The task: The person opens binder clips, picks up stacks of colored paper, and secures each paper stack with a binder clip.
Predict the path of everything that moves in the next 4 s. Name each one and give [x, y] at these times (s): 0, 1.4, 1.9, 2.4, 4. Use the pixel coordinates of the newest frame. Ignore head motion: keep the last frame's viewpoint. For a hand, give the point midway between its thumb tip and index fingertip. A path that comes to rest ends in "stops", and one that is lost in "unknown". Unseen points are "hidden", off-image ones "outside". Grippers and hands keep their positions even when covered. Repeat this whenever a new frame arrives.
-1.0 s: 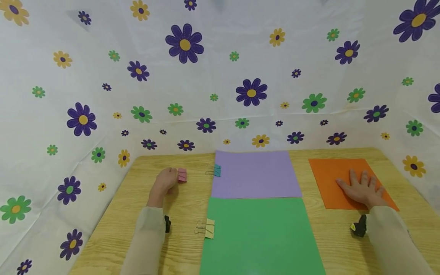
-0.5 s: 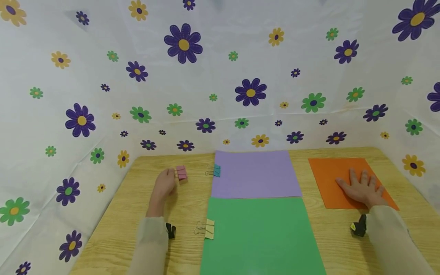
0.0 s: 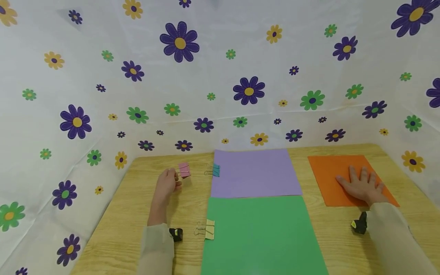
pink binder clip: [184, 170] [179, 177] [175, 174] stops

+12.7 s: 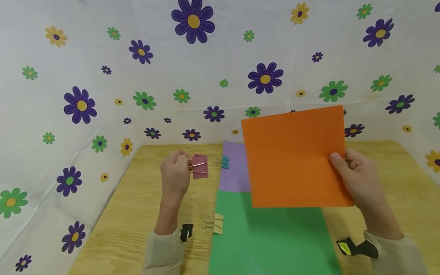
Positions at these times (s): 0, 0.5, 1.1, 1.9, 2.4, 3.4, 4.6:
pink binder clip: [200, 167] [209, 167] [214, 168] [219, 170] [221, 169] [221, 169] [229, 187]
orange paper stack: [297, 159] [284, 163] [271, 169] [265, 171] [264, 172] [265, 169] [272, 181]
left hand: [183, 159] [190, 161] [195, 162] [198, 163] [200, 163] [201, 159] [214, 187]
right hand: [315, 156] [303, 158] [293, 164] [287, 168] stops

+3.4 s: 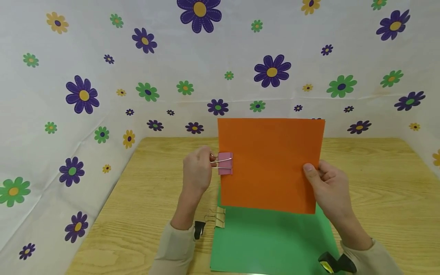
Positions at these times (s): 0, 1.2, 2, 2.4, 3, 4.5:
pink binder clip: [225, 163] [232, 182] [251, 178] [267, 175] [294, 179] [342, 186]
orange paper stack: [269, 164] [276, 177] [295, 174] [310, 174] [336, 180] [384, 188]
left hand: [204, 153] [218, 182] [229, 177] [243, 177] [269, 179] [311, 184]
right hand: [291, 163] [293, 163] [311, 165] [323, 165] [348, 170] [392, 175]

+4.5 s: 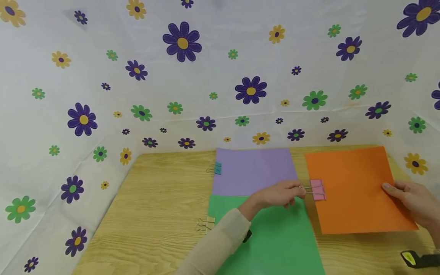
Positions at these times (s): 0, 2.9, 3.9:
pink binder clip: [318, 190] [326, 187] hidden
left hand: [291, 190] [309, 183] unknown

